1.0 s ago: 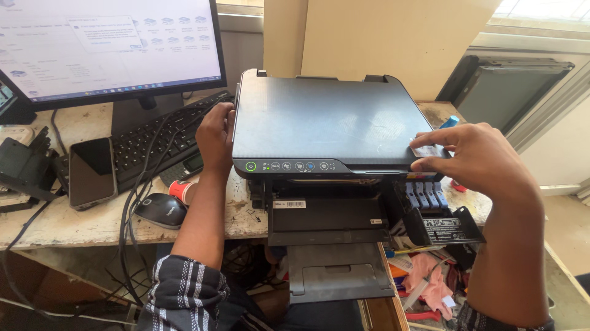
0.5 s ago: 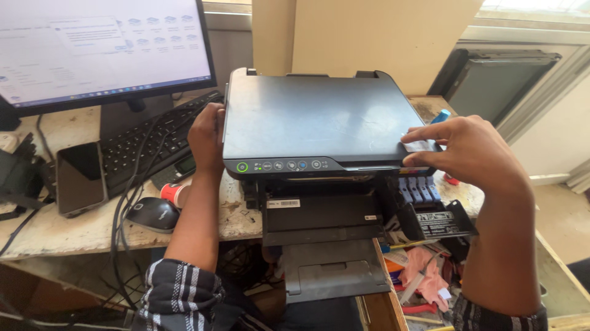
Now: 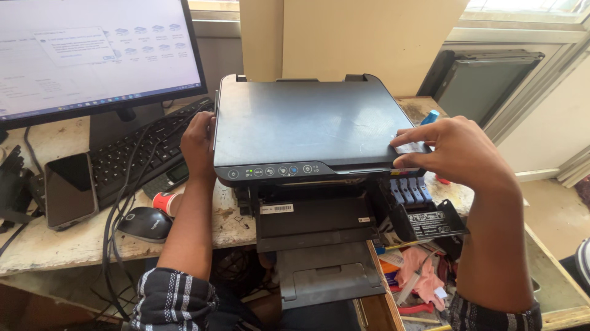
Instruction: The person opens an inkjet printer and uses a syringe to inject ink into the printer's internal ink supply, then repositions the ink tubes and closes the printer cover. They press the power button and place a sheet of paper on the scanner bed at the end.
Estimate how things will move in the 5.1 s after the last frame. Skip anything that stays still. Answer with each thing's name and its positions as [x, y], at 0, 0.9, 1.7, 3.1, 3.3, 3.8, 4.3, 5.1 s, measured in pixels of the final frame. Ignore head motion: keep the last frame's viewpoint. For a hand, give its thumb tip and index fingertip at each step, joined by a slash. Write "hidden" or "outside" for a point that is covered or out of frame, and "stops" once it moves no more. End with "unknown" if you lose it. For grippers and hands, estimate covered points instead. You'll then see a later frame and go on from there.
dark grey scanner lid: [312, 123] [312, 123] [313, 122] [319, 95] [320, 94] [330, 84] [333, 75] [333, 73]
right hand: [403, 156]/[397, 142] [398, 163]/[397, 133] [398, 164]/[396, 130] [426, 103]/[425, 105] [423, 104]/[426, 99] [384, 149]/[400, 132] [391, 182]/[384, 156] [398, 151]/[394, 139]

